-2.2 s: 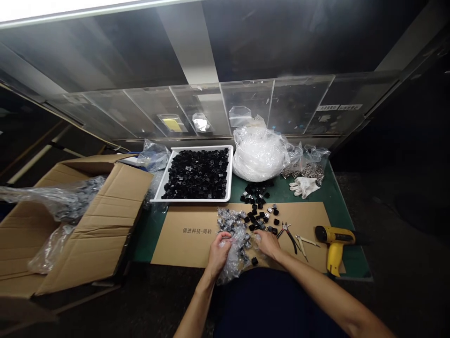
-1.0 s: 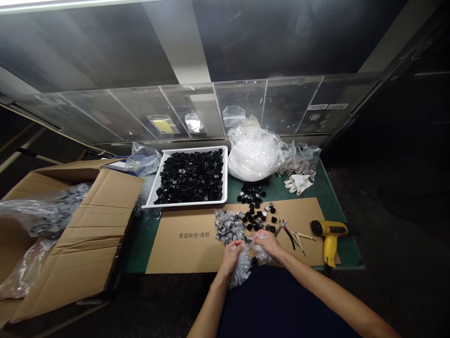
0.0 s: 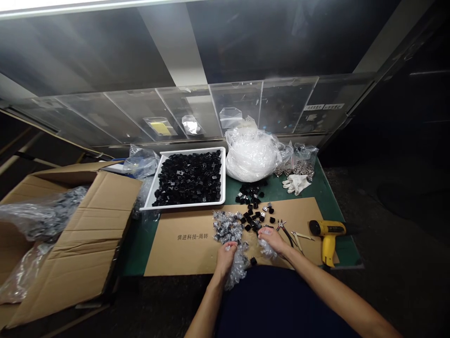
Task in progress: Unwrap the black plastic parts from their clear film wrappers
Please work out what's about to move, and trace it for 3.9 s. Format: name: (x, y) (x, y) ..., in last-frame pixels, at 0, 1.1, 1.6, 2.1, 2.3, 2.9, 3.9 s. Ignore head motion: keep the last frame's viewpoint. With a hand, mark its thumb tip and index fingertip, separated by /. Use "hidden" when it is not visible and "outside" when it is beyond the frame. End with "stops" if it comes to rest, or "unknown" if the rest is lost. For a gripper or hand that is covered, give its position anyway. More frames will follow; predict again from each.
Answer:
bunch of clear film wrappers: (236, 269) (247, 259) (244, 262) (244, 265) (245, 266) (240, 268) (249, 257)
bunch of clear film wrappers: (267, 247) (266, 250) (266, 254) (266, 254) (265, 253) (267, 252) (266, 236)
left hand: (239, 245)/(239, 244) (249, 237)/(248, 240) (246, 240)/(244, 244) (245, 245)/(244, 247) (247, 245)/(245, 248) (244, 242)/(245, 237) (248, 232)/(249, 235)
right hand: (259, 236)/(259, 235) (257, 239)/(252, 235) (254, 248)/(253, 244) (255, 241)/(256, 243) (255, 239)/(256, 240) (256, 242)/(257, 239) (258, 224)/(257, 222)

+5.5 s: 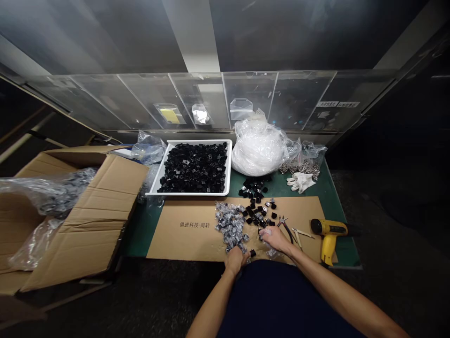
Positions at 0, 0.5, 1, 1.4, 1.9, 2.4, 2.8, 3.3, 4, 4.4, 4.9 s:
bunch of clear film wrappers: hidden (235, 272) (231, 277) (231, 273) (235, 269) (226, 273) (224, 276) (224, 273) (235, 270) (241, 263) (245, 251)
bunch of clear film wrappers: (272, 248) (261, 251) (264, 247) (267, 251) (270, 254) (273, 246) (278, 244) (268, 254) (265, 257) (268, 254) (277, 252)
right hand: (264, 237)/(263, 237) (256, 259)/(250, 240) (263, 247)/(260, 244) (260, 248)/(263, 247) (261, 245)/(263, 245) (268, 232)/(269, 234) (273, 232)/(274, 233) (257, 246)/(260, 247) (256, 253)/(255, 253) (260, 252)/(256, 243) (270, 241)/(268, 240)

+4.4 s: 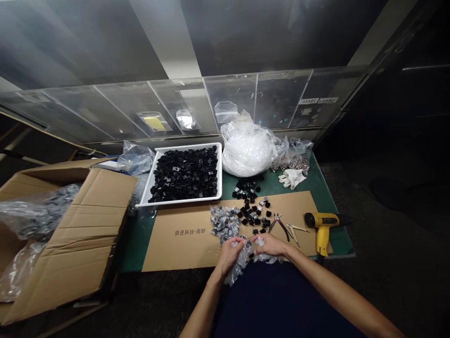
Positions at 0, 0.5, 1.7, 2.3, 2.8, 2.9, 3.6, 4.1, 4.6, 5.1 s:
bunch of clear film wrappers: (237, 266) (241, 253) (229, 267) (235, 260) (240, 253) (241, 253) (232, 273) (240, 262) (243, 261) (239, 265)
bunch of clear film wrappers: (264, 253) (273, 250) (258, 248) (268, 247) (276, 246) (276, 247) (273, 253) (263, 245) stops
small black plastic part: hidden hidden (238, 240) (247, 235) (257, 237) (257, 237) hidden hidden hidden hidden
left hand: (245, 242)/(245, 244) (242, 230)/(242, 231) (237, 242)/(237, 238) (242, 233)/(249, 239) (244, 230)/(241, 235) (244, 229)/(242, 234) (239, 249)/(233, 254) (245, 240)/(247, 245) (247, 233)/(253, 241) (248, 237)/(251, 241)
right hand: (256, 252)/(252, 243) (265, 240)/(263, 239) (249, 237)/(248, 241) (259, 234)/(257, 236) (265, 230)/(262, 231) (266, 231)/(263, 232) (264, 262)/(266, 259) (257, 249)/(255, 242) (253, 242)/(252, 241) (257, 240)/(257, 240)

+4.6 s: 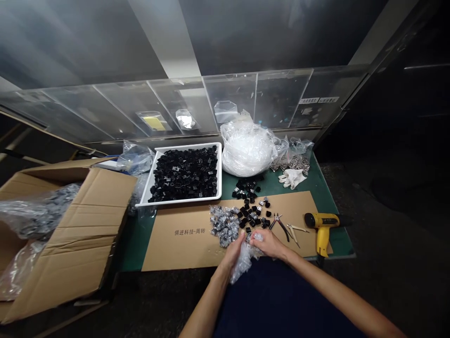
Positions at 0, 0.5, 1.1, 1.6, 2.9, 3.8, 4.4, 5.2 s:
bunch of clear film wrappers: (242, 261) (238, 265) (240, 262) (244, 259) (233, 262) (228, 266) (232, 237) (233, 246)
bunch of clear film wrappers: (258, 246) (262, 246) (267, 247) (272, 249) (263, 248) (262, 239) (274, 237) (266, 240)
left hand: (246, 233)/(252, 242) (247, 237)/(250, 241) (244, 237)/(246, 245) (251, 235)/(250, 242) (244, 235)/(244, 237) (236, 236)/(233, 244) (238, 223)/(237, 225) (239, 225)/(239, 227)
right hand: (252, 242)/(252, 242) (256, 241)/(257, 241) (259, 234)/(259, 234) (263, 236)/(263, 237) (253, 238)/(251, 237) (257, 230)/(260, 234) (271, 230)/(267, 227) (256, 231)/(256, 223)

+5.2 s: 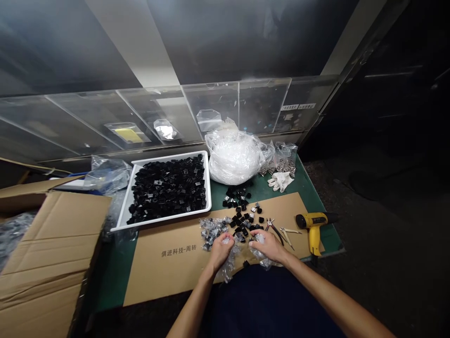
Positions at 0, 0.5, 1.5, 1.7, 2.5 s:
bunch of clear film wrappers: (229, 263) (225, 277) (225, 252) (225, 250) (227, 263)
bunch of clear film wrappers: (262, 252) (257, 260) (261, 253) (263, 254) (259, 252)
small black plastic part: (236, 240) (241, 251) hidden hidden hidden
left hand: (234, 239)/(234, 241) (231, 247)/(231, 250) (229, 228)/(230, 222) (227, 222)/(230, 222) (236, 235)/(236, 238)
right hand: (252, 244)/(251, 234) (249, 257)/(244, 247) (256, 243)/(258, 246) (259, 249)/(258, 248) (248, 241)/(246, 236)

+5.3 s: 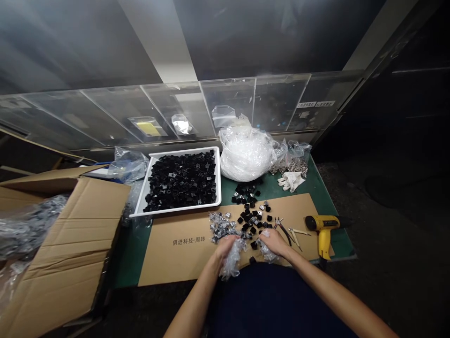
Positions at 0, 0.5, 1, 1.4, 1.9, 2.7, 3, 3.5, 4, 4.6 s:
bunch of clear film wrappers: hidden (242, 258) (236, 264) (237, 267) (233, 247) (228, 235) (231, 247) (240, 265) stops
bunch of clear film wrappers: (268, 249) (274, 253) (267, 256) (268, 257) (269, 252) (270, 237) (262, 240) (265, 252) (266, 251) (267, 244)
small black plastic part: hidden hidden hidden hidden hidden (230, 208) (244, 222) (254, 237) (252, 236) (256, 238)
right hand: (262, 236)/(264, 242) (265, 240)/(270, 247) (257, 247)/(252, 231) (256, 249)/(258, 251) (261, 240)/(261, 244) (267, 228)/(265, 226) (254, 229)/(253, 222) (259, 238)/(255, 237) (258, 235)/(255, 235) (263, 231)/(262, 234)

